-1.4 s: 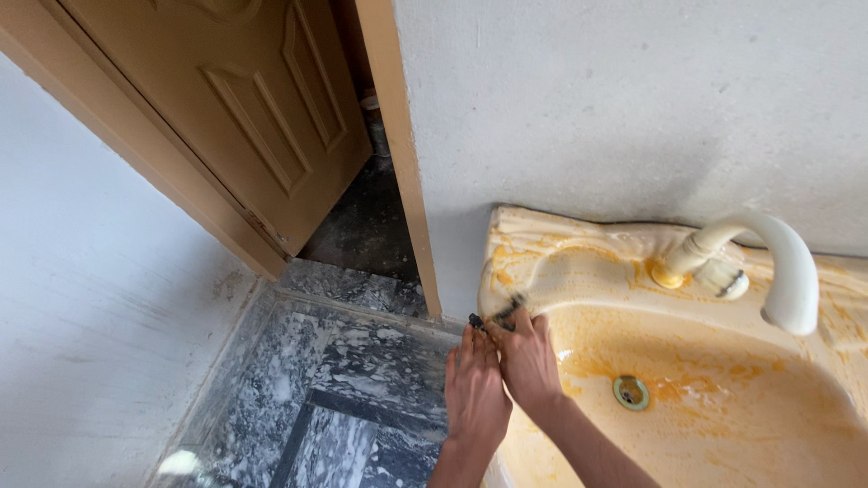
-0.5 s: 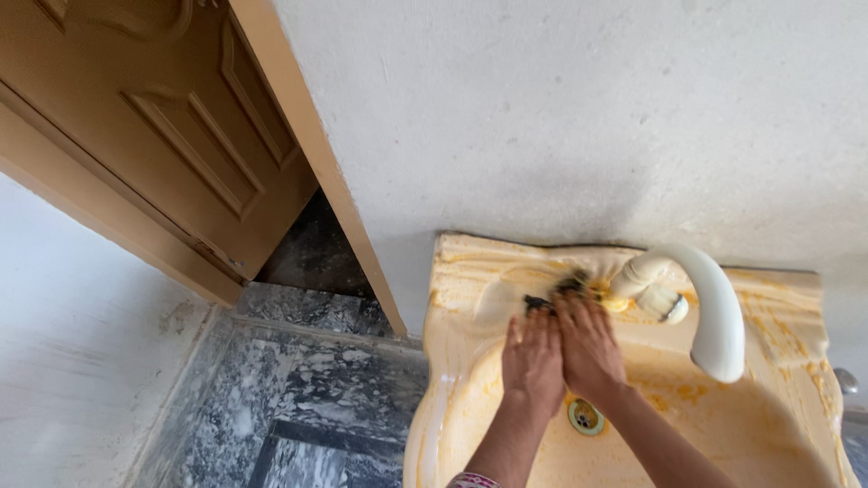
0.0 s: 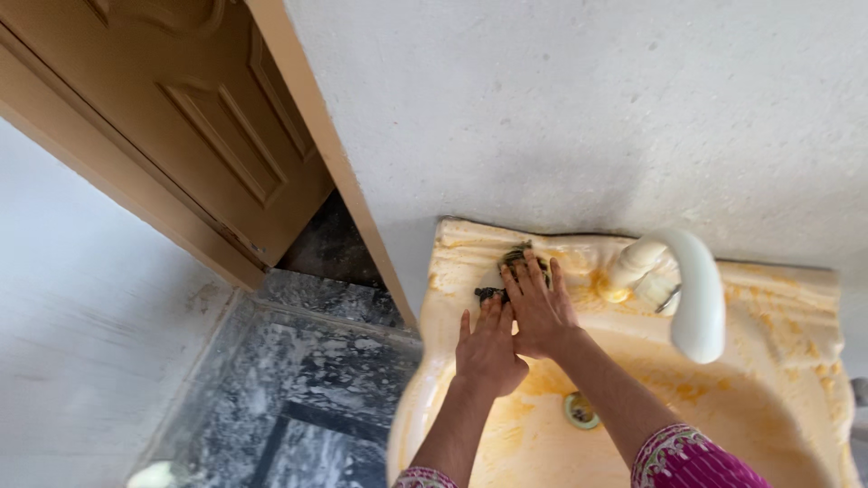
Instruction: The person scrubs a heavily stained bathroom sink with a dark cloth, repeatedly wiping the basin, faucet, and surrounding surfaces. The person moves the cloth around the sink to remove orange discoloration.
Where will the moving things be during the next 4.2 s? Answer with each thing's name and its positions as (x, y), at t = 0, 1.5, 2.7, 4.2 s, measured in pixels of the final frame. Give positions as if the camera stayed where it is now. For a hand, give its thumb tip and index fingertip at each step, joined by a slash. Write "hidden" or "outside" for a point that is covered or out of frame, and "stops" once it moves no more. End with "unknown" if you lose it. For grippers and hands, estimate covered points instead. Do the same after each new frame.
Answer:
dark scrubbing cloth: (515, 275) (676, 292) hidden (808, 281)
left hand: (513, 358)/(505, 300) (713, 378)/(688, 325) (599, 343)/(595, 322) (795, 363)/(782, 304)
right hand: (514, 333)/(511, 271) (708, 330)/(670, 295) (625, 356)/(616, 311) (811, 324)/(795, 263)

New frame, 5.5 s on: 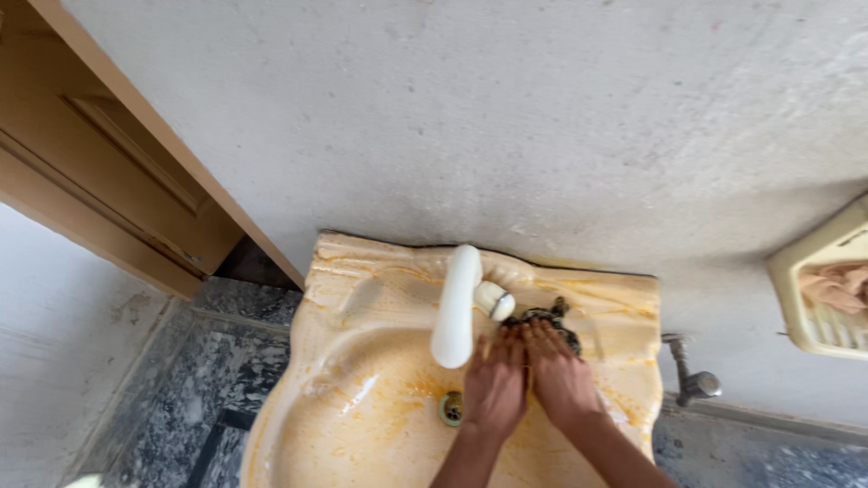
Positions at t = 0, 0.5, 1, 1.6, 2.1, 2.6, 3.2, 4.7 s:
dark scrubbing cloth: (542, 325) (406, 289) (367, 261) (385, 299) (349, 321) (533, 331) (371, 310) (517, 300)
left hand: (515, 375)/(512, 333) (379, 323)/(382, 294) (360, 310)/(357, 279) (342, 318)/(353, 326) (323, 350)/(329, 344) (484, 344)/(498, 336) (346, 344)/(344, 332) (486, 351)/(488, 319)
right hand: (557, 364)/(529, 326) (408, 321)/(397, 287) (359, 301)/(350, 255) (371, 318)/(368, 298) (352, 356)/(333, 322) (521, 379)/(521, 341) (373, 355)/(351, 318) (494, 339)/(491, 328)

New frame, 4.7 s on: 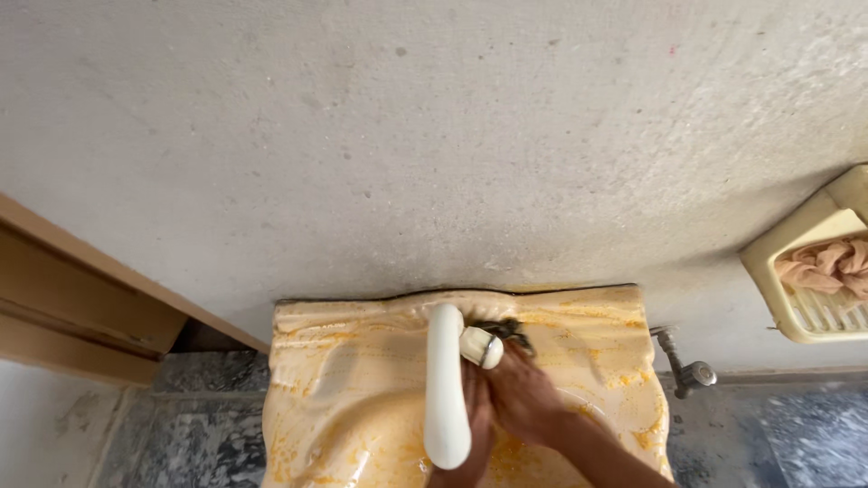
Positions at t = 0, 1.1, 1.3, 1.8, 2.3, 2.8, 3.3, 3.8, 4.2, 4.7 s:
dark scrubbing cloth: (505, 336) (380, 382) (369, 388) (564, 382) (409, 372) (421, 373) (533, 414) (359, 429) (516, 404) (469, 417)
left hand: (484, 398)/(479, 363) (353, 422)/(354, 409) (347, 430)/(339, 398) (532, 395)/(546, 375) (372, 411)/(381, 391) (375, 429)/(391, 382) (482, 398)/(492, 400) (351, 444)/(365, 437) (467, 375)/(478, 374) (442, 404)/(448, 395)
right hand: (488, 382)/(483, 369) (380, 413)/(362, 398) (359, 417)/(343, 411) (559, 422)/(544, 398) (397, 400)/(390, 402) (428, 395)/(415, 380) (525, 418)/(539, 422) (368, 418)/(361, 420) (478, 405)/(480, 403) (492, 424)/(501, 430)

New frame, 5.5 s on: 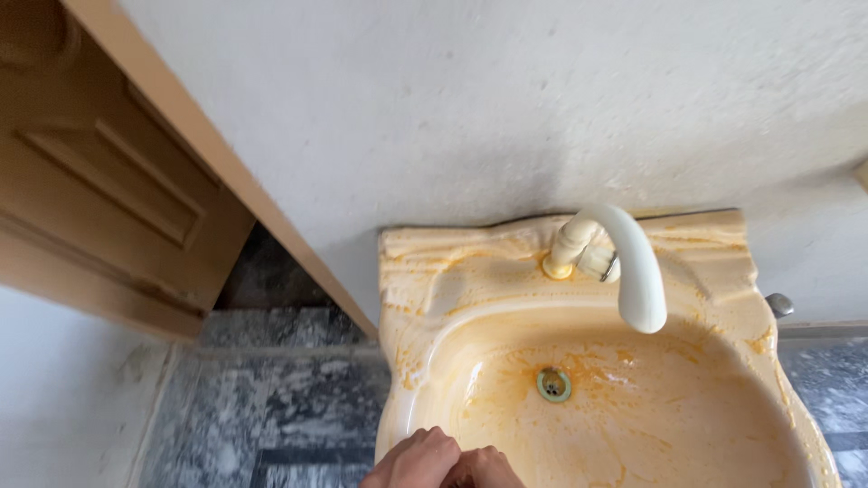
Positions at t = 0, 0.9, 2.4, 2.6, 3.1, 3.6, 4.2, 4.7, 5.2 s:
dark scrubbing cloth: hidden outside (792, 412) (776, 475) (764, 460) (739, 353) (576, 468) (683, 342) (627, 427)
left hand: (452, 446)/(440, 421) outside (841, 487)/(794, 460) outside/(738, 485) outside/(740, 477) (802, 419)/(752, 393) (547, 485)/(546, 483) (745, 417)/(714, 396) outside/(610, 473)
right hand: (452, 476)/(447, 470) outside outside/(810, 464) outside outside (791, 428)/(733, 384) outside/(548, 476) (759, 405)/(695, 360) outside/(608, 439)

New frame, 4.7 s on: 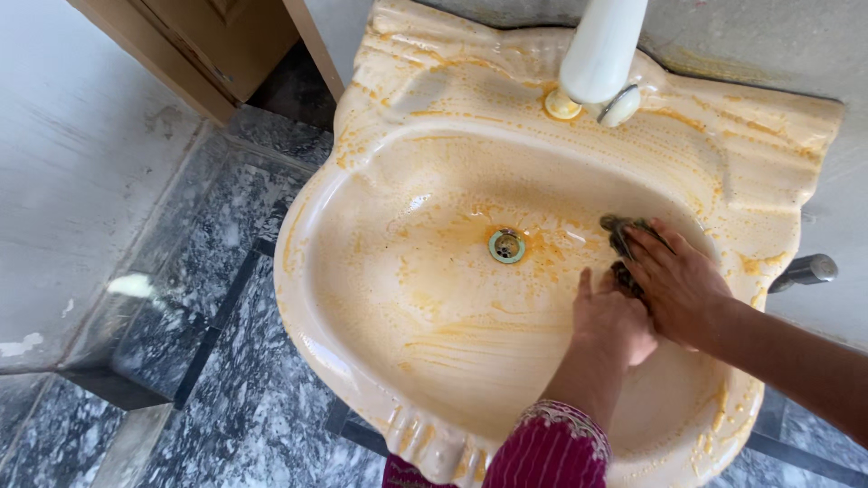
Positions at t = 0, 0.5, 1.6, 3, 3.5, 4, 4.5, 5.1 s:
dark scrubbing cloth: (628, 251) (530, 312) (657, 283) (581, 267) (547, 234) (509, 248) (518, 242) (554, 185)
left hand: (653, 342)/(636, 319) (497, 357)/(494, 344) (654, 387)/(649, 372) (558, 332)/(567, 296) (539, 309)/(537, 290) (487, 316)/(493, 280) (504, 312)/(511, 272) (516, 256)/(518, 200)
right hand: (667, 323)/(628, 267) (500, 368)/(510, 320) (655, 358)/(639, 296) (571, 321)/(571, 270) (540, 291)/(535, 240) (496, 300)/(511, 242) (507, 290)/(505, 238) (525, 222)/(544, 182)

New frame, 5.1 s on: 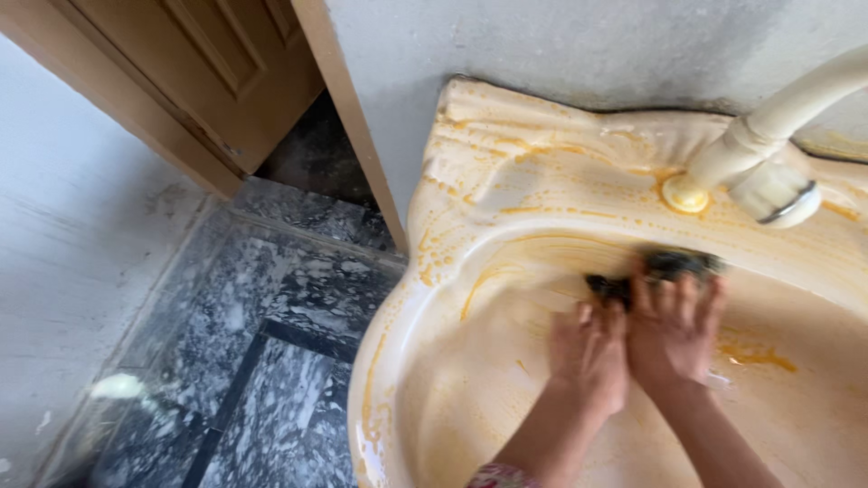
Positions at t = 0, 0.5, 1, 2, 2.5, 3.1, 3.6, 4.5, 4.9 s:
dark scrubbing cloth: (658, 275) (716, 234) (594, 236) (561, 367) (605, 319) (483, 423) (499, 291) outside hidden
left hand: (625, 364)/(615, 294) (678, 297)/(669, 279) (568, 259)/(580, 260) (671, 397)/(603, 374) (663, 383)/(631, 320) (584, 428)/(535, 365) (554, 356)/(518, 315) outside (589, 487)/outside
right hand: (620, 316)/(638, 269) (662, 266)/(705, 209) (594, 300)/(575, 266) (555, 429)/(556, 371) (589, 438)/(594, 376) (490, 438)/(512, 380) (472, 358)/(474, 340) outside outside

